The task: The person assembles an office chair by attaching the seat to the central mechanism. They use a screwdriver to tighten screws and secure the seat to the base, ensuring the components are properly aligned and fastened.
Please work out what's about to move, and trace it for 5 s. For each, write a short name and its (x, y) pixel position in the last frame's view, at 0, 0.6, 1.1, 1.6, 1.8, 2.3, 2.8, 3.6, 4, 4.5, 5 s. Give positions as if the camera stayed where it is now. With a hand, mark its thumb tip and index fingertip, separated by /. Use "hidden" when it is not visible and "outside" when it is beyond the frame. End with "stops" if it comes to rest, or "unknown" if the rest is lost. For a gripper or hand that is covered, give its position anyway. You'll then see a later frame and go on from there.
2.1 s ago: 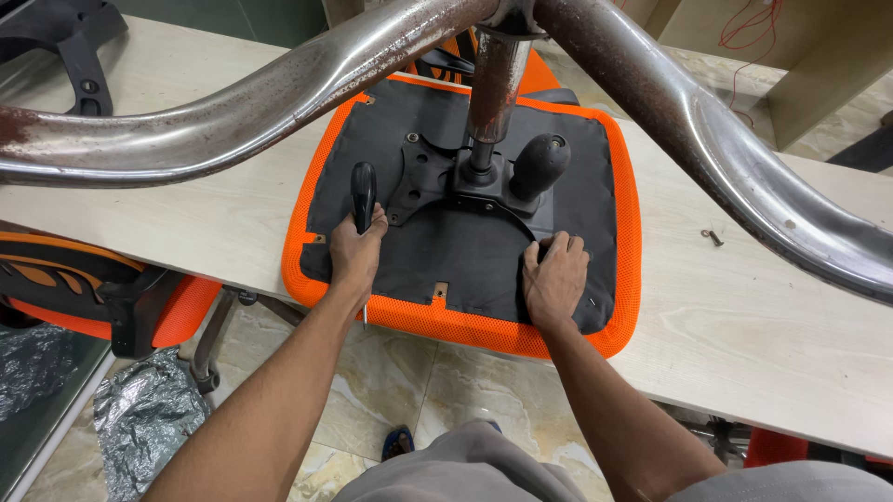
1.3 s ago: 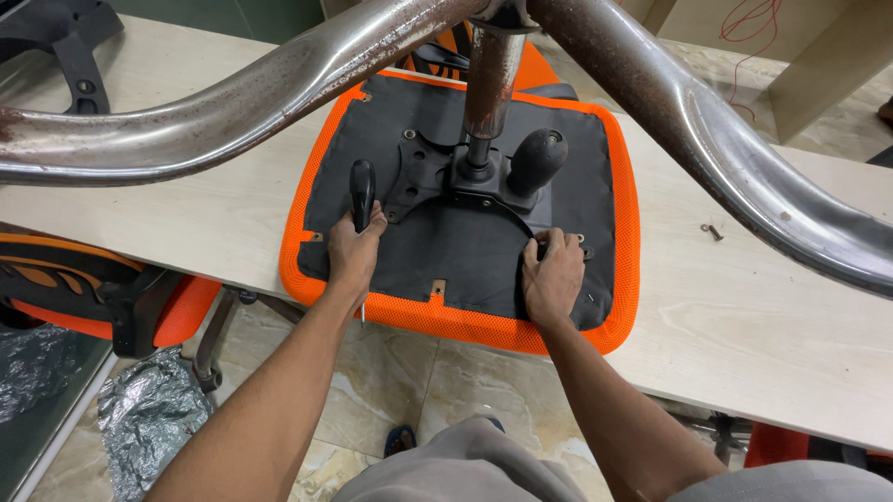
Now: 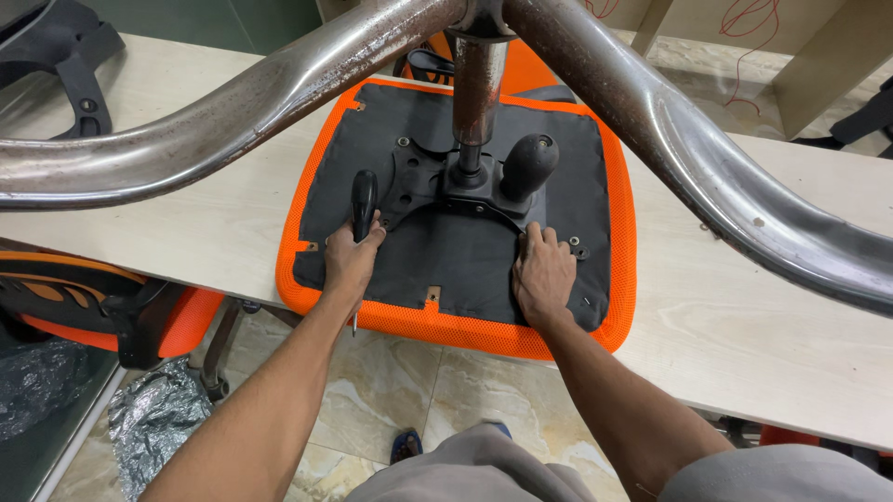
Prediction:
black-handled screwdriver: (360, 233) (357, 237) (343, 237) (349, 237) (348, 238) (385, 248) (404, 253) (422, 270) (390, 239) stops
dark bolt: hidden hidden hidden hidden hidden (542, 254) (524, 261) hidden hidden (505, 260) (492, 267)
dark flat washer: (582, 254) (582, 254) (582, 254) (582, 254) (582, 254) (582, 254) (578, 257) hidden hidden (513, 265) (499, 271)
left hand: (381, 230)/(377, 214) (378, 229)/(381, 222) (363, 222)/(363, 216) (368, 227)/(365, 214) (370, 225)/(370, 218) (402, 240)/(395, 237) (425, 260)/(398, 235) (441, 261)/(458, 224) (482, 263)/(500, 239) (501, 270)/(503, 249) (505, 276)/(490, 261)
right hand: (520, 256)/(530, 237) (522, 260)/(534, 257) (524, 246)/(548, 233) (530, 245)/(547, 245) (556, 242)/(566, 240) (530, 256)/(541, 260) (566, 260)/(582, 238) (492, 275)/(498, 256) (490, 274)/(498, 253) (518, 273)/(509, 255) (527, 269)/(531, 257)

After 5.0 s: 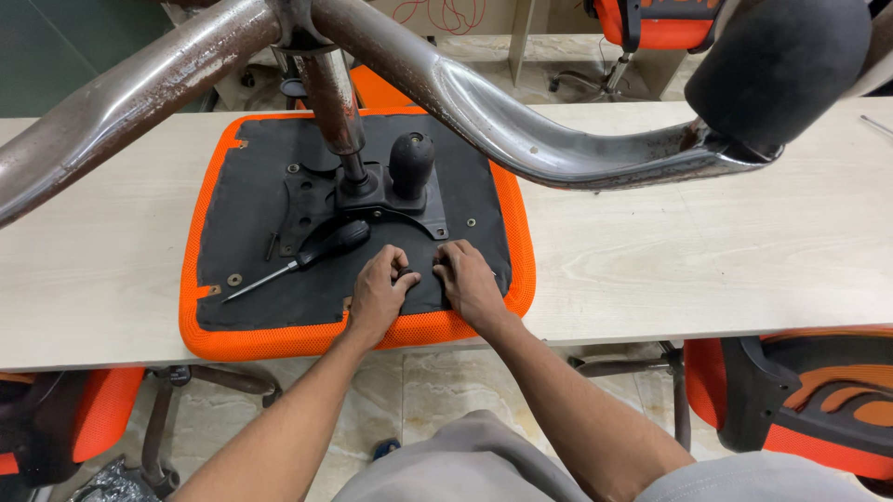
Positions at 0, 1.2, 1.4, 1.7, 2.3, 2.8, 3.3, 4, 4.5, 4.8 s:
dark bolt: (405, 272) (403, 260) (406, 258) (417, 234) (436, 226) (432, 229) (433, 228) (425, 229) stops
dark flat washer: (406, 272) (407, 259) (407, 257) (412, 252) (423, 240) (431, 231) (432, 230) (425, 231) hidden hidden
left hand: (419, 278)/(401, 267) (413, 262)/(406, 253) (413, 265)/(409, 255) (420, 239)/(419, 228) (436, 229)/(430, 218) (432, 237)/(426, 221) (434, 238)/(429, 224) (431, 237)/(425, 220) stops
right hand: (436, 266)/(438, 254) (448, 239)/(448, 230) (450, 232)/(450, 224) (450, 231)/(449, 230) (454, 233)/(454, 229) (441, 223)/(442, 215) (444, 220)/(441, 213) (432, 221)/(436, 215) (432, 223)/(432, 221) (429, 223)/(431, 221)

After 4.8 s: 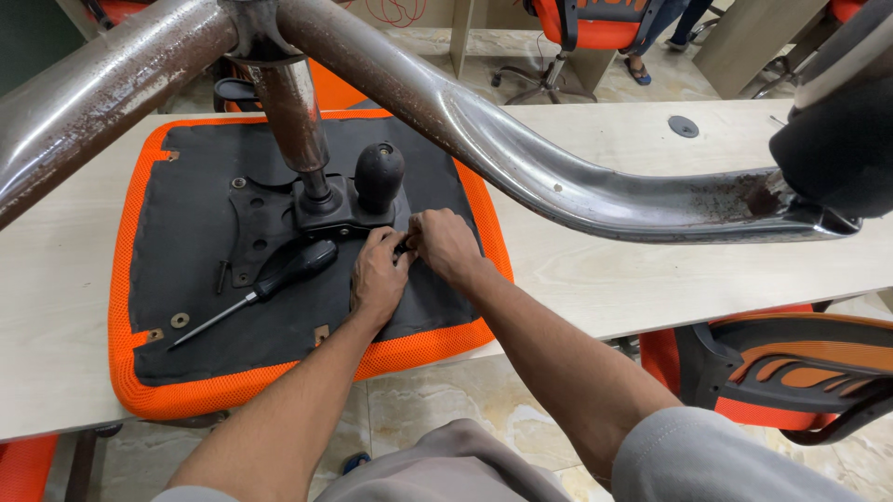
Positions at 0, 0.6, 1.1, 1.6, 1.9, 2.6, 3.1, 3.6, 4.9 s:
left hand: (412, 254)/(405, 233) (414, 256)/(407, 238) (413, 260)/(406, 238) (412, 260)/(409, 237) (411, 261)/(409, 236) (410, 265)/(409, 234) (410, 269)/(409, 233) (407, 277)/(408, 238) (401, 284)/(404, 250)

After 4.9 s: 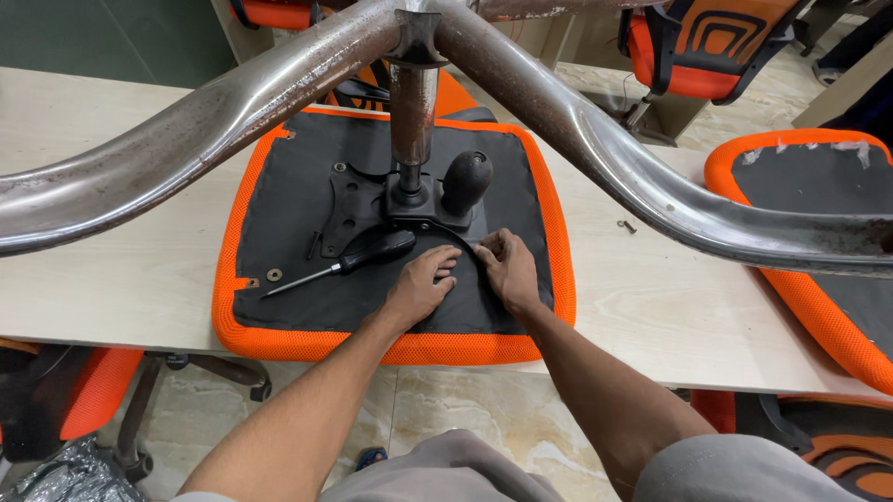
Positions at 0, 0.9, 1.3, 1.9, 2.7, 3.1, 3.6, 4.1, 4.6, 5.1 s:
black-handled screwdriver: (340, 265) (340, 265) (340, 265) (340, 265) (340, 265) (340, 265) (338, 271) (334, 273) (335, 271) (392, 258)
left hand: (452, 280)/(460, 249) (447, 287)/(453, 253) (446, 286)/(451, 253) (445, 285)/(452, 253) (444, 287)/(451, 257) (442, 288)/(448, 258) (384, 261)/(374, 223) (376, 269)/(363, 246) (377, 269)/(363, 245) (417, 254)/(406, 227)
right hand: (476, 248)/(485, 247) (479, 246)/(486, 249) (476, 245)/(488, 251) (481, 246)/(483, 245) (475, 248)/(493, 251) (473, 248)/(487, 254) (472, 249)/(486, 246) (476, 248)/(482, 251) (477, 244)/(484, 248) (457, 238)/(458, 234)

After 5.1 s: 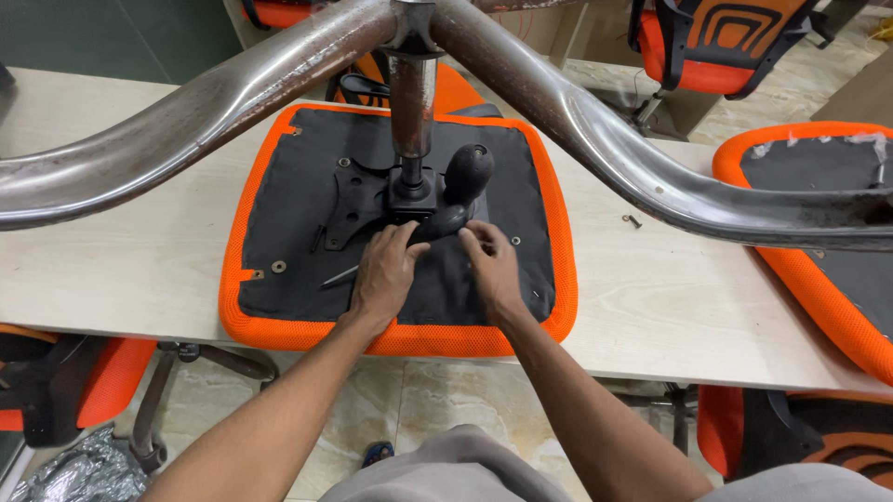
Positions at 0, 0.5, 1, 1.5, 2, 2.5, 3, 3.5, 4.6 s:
black-handled screwdriver: (399, 250) (517, 207) (509, 193) (504, 190) (495, 185) (502, 185) (497, 184) (499, 186) (496, 191)
left hand: (424, 248)/(413, 222) (462, 247)/(470, 232) (470, 255)/(474, 233) (472, 254)/(475, 232) (476, 238)/(477, 221) (498, 215)/(497, 221) (494, 219)/(496, 222) (489, 219)/(492, 225) (497, 223)/(496, 229)
right hand: (463, 233)/(464, 229) (542, 172)/(539, 160) (518, 160)/(521, 157) (509, 164)/(513, 160) (493, 169)/(503, 142) (497, 163)/(494, 151) (491, 157)/(496, 158) (494, 142)/(505, 170) (495, 133)/(487, 128)

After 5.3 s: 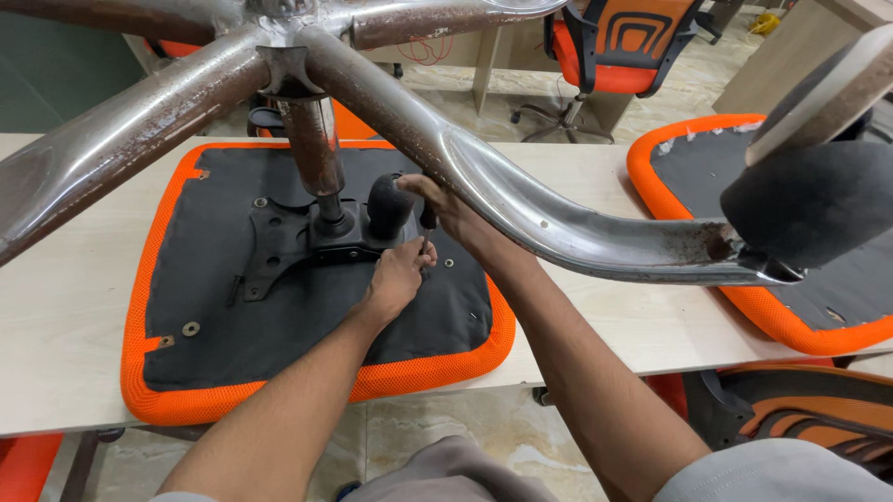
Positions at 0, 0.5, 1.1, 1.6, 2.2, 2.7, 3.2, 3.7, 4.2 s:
right hand: (404, 186)/(428, 182) (413, 182)/(426, 181) (412, 170)/(426, 178) (425, 187)/(431, 193) (417, 167)/(417, 167) (415, 173)/(419, 175) (430, 191)/(411, 165) (412, 191)/(397, 168) (411, 178)/(419, 201)

